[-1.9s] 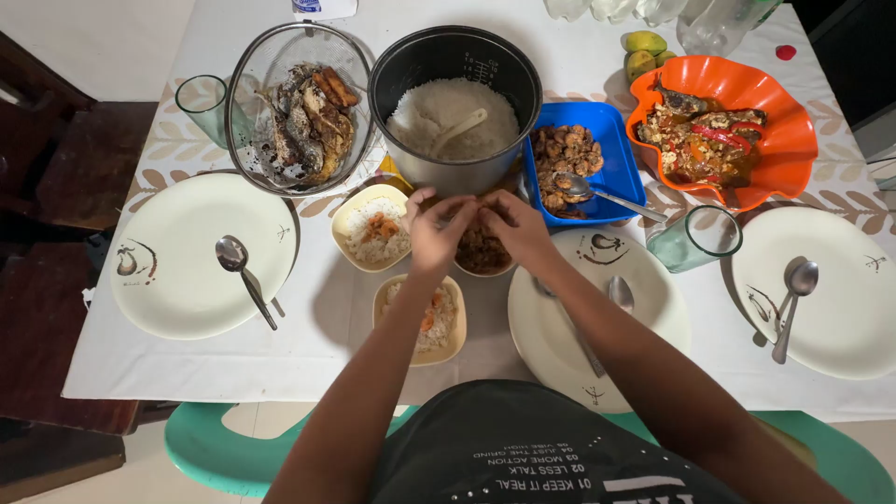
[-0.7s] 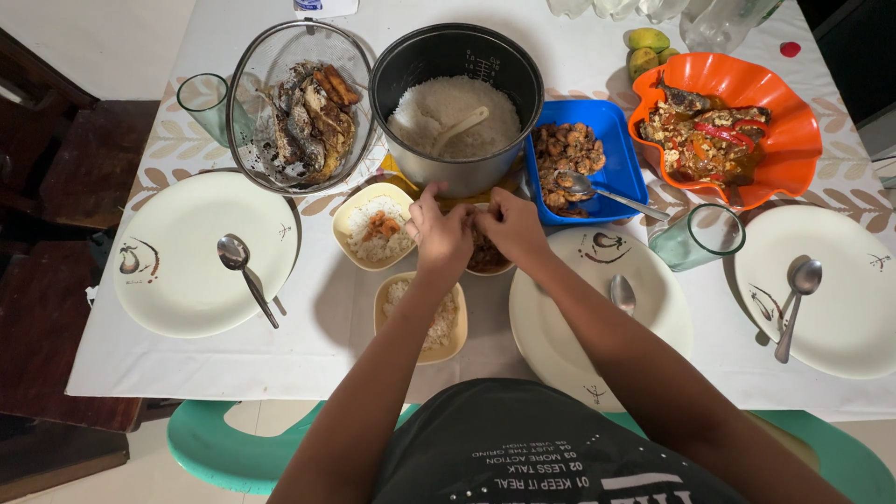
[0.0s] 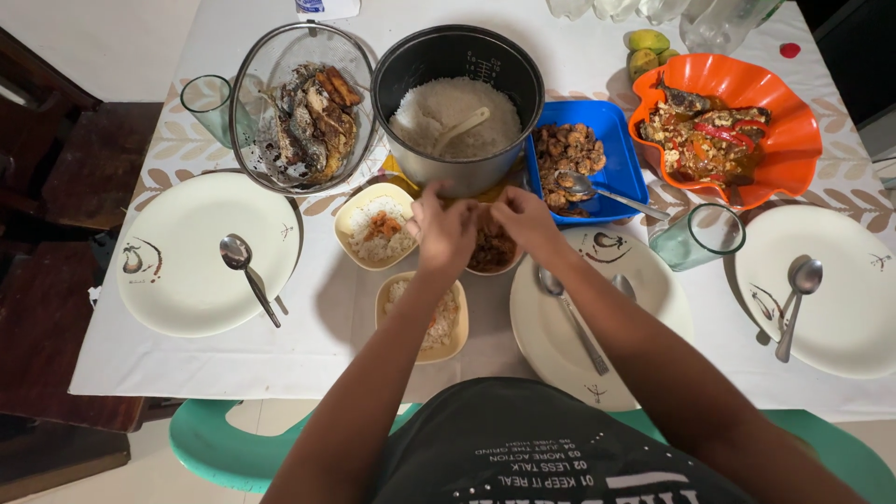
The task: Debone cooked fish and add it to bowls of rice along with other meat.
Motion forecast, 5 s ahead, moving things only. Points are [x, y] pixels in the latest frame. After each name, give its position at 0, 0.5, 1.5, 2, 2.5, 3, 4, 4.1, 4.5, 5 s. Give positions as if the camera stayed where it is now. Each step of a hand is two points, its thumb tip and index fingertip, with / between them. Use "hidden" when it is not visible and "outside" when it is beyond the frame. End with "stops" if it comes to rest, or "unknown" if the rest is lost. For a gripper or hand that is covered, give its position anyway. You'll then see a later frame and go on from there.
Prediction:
small cooked shrimp: [483, 209] [483, 215] [481, 208] [494, 199] [502, 203] [495, 208] [489, 226] [486, 231] [479, 236] [507, 212]
left hand: [474, 219]/[475, 207] [401, 217]/[394, 215] [475, 214]/[470, 210] [489, 206]/[494, 212] [494, 205]/[496, 214] [485, 202]/[488, 210] [495, 219]/[488, 230] [494, 227]/[483, 233] [488, 238]/[480, 236] [483, 215]/[496, 216]
right hand: [495, 207]/[499, 217] [481, 214]/[479, 220] [487, 215]/[483, 208] [497, 204]/[502, 203] [503, 211]/[514, 205] [506, 210]/[502, 203] [493, 226]/[505, 217] [492, 234]/[507, 227] [489, 246]/[505, 234] [503, 225]/[513, 223]

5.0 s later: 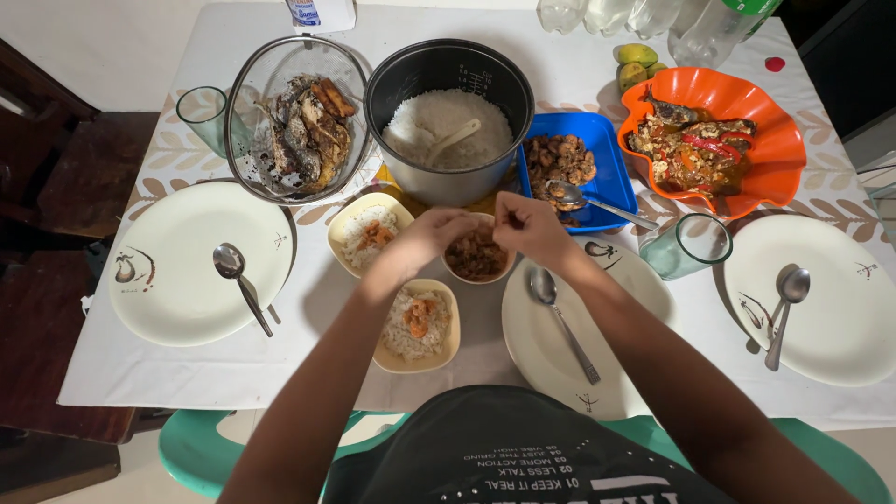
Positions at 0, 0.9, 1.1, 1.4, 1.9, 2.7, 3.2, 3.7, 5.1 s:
small cooked shrimp: [501, 220] [488, 214] [481, 215] [476, 213] [472, 215] [480, 214] [485, 214] [484, 216] [477, 216]
left hand: [477, 222]/[490, 223] [477, 222]/[474, 216] [469, 221]/[464, 216] [471, 223]/[467, 217] [466, 218]/[460, 215] [474, 214]/[476, 218] [480, 218]/[478, 224] [480, 226]/[476, 221] [467, 223]/[463, 218]
right hand: [497, 232]/[507, 231] [493, 215]/[501, 217] [490, 215]/[489, 216] [486, 211]/[483, 213] [481, 221]/[478, 216] [489, 216]/[487, 217] [488, 218]/[495, 217] [488, 224]/[490, 212] [486, 212]/[480, 219]

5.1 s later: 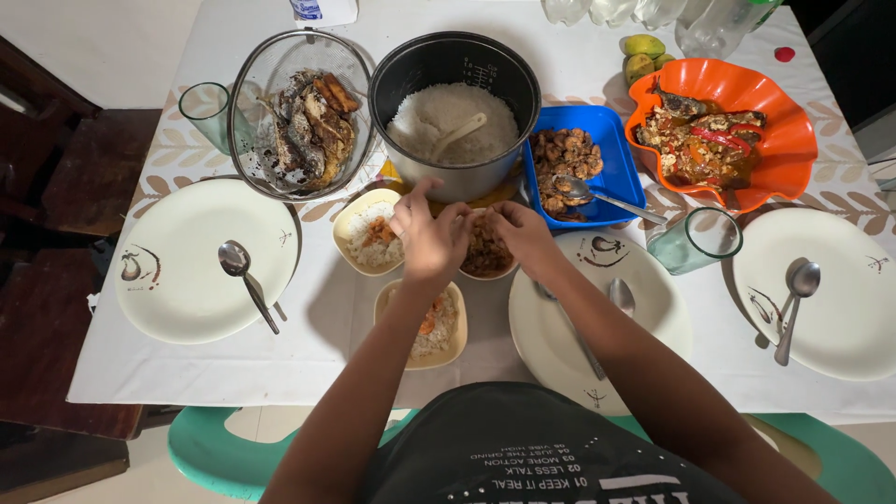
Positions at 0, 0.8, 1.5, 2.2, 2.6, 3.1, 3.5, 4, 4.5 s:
small cooked shrimp: [480, 214] [475, 212] [474, 214] [473, 213] [476, 211] [473, 209] [474, 214] [464, 216] [380, 229]
left hand: [471, 222]/[466, 216] [469, 217]/[465, 217] [464, 220]/[457, 214] [467, 218]/[458, 218] [468, 222]/[462, 212] [467, 219]/[461, 215] [468, 228]/[463, 222] [467, 229]/[460, 222] [389, 238]/[375, 241]
right hand: [490, 210]/[483, 218] [483, 218]/[486, 214] [487, 215]/[492, 215] [475, 218]/[479, 215] [478, 218]/[480, 214] [477, 216]/[482, 210] [478, 221]/[482, 216] [473, 226]/[474, 219] [497, 247]/[495, 234]

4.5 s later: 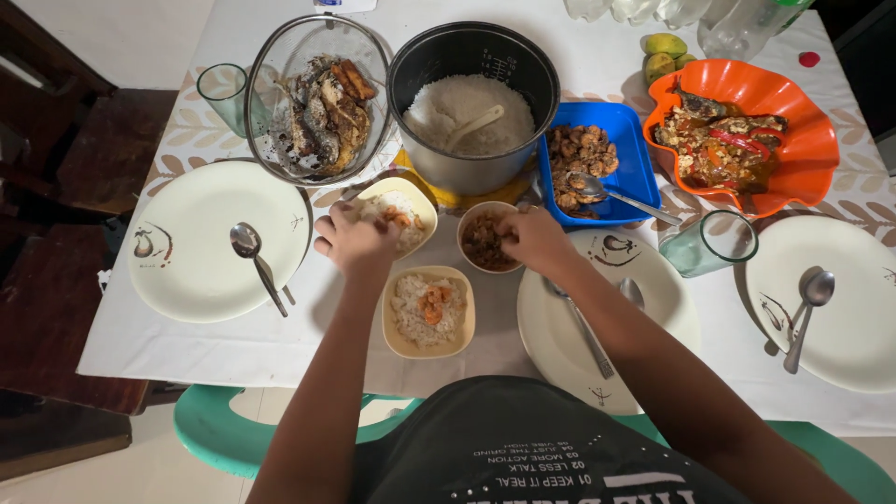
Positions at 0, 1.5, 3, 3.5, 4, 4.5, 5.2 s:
metal serving spoon: [619, 197] [610, 191] [586, 196] [588, 191] [598, 205] stops
small cooked shrimp: hidden hidden [553, 176] [548, 179] [515, 204] [487, 211] [497, 206]
left hand: [396, 231]/[382, 233] [513, 218]/[520, 206] [554, 183]/[547, 151] [546, 183]/[533, 170] [515, 217]/[504, 202] [485, 221]/[476, 211] [483, 208]/[480, 204]
right hand: [505, 244]/[504, 231] [602, 202]/[623, 197] [590, 205]/[594, 220] [595, 202]/[597, 212] [527, 215]/[526, 200] [496, 214]/[500, 221] [505, 220]/[502, 202]

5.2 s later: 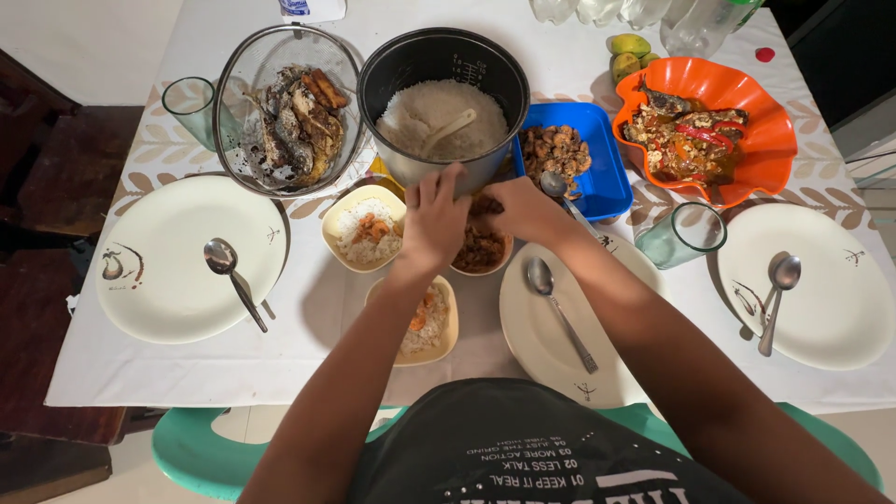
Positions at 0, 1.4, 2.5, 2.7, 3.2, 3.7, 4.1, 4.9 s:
small cooked shrimp: [476, 207] [484, 221] [487, 221] [485, 220] [480, 204] [481, 211] [477, 208] [473, 214]
left hand: [462, 210]/[459, 206] [472, 218]/[474, 208] [462, 230]/[480, 207] [456, 228]/[473, 209] [473, 204]/[475, 206] [470, 209]/[468, 210] [468, 205]/[468, 208] [469, 224]/[468, 226]
right hand: [484, 221]/[481, 203] [487, 222]/[478, 223] [489, 221]/[475, 219] [494, 232]/[478, 218] [486, 208]/[483, 207] [488, 229]/[487, 211] [479, 217]/[483, 214] [480, 226]/[480, 214]

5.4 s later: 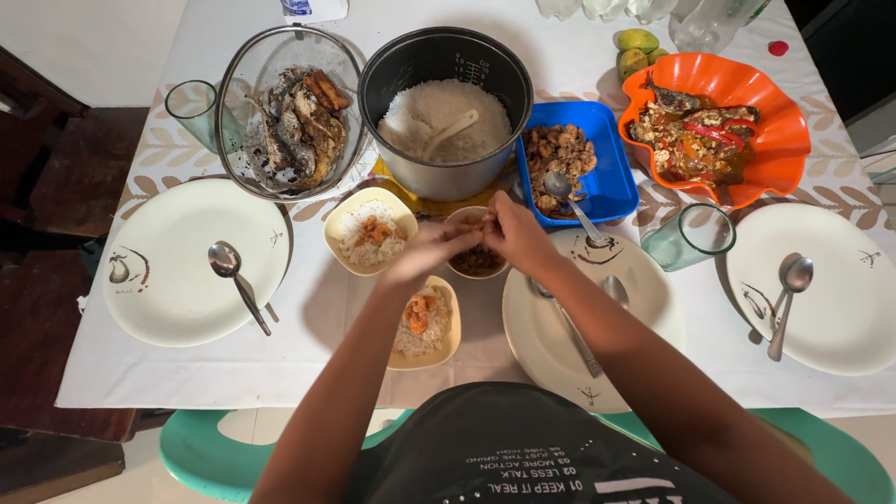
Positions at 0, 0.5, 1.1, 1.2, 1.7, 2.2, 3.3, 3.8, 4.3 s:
left hand: [475, 237]/[484, 231] [461, 229]/[460, 225] [465, 225]/[465, 222] [466, 224]/[464, 222] [463, 247]/[459, 247] [462, 251]/[449, 230] [462, 222]/[462, 210] [467, 220]/[466, 206] [470, 221]/[466, 208]
right hand: [482, 228]/[496, 212] [486, 239]/[498, 222] [485, 228]/[488, 222] [483, 228]/[486, 221] [478, 226]/[483, 223] [471, 227]/[476, 223] [480, 212]/[474, 221] [485, 210]/[478, 209] [484, 210]/[482, 218]

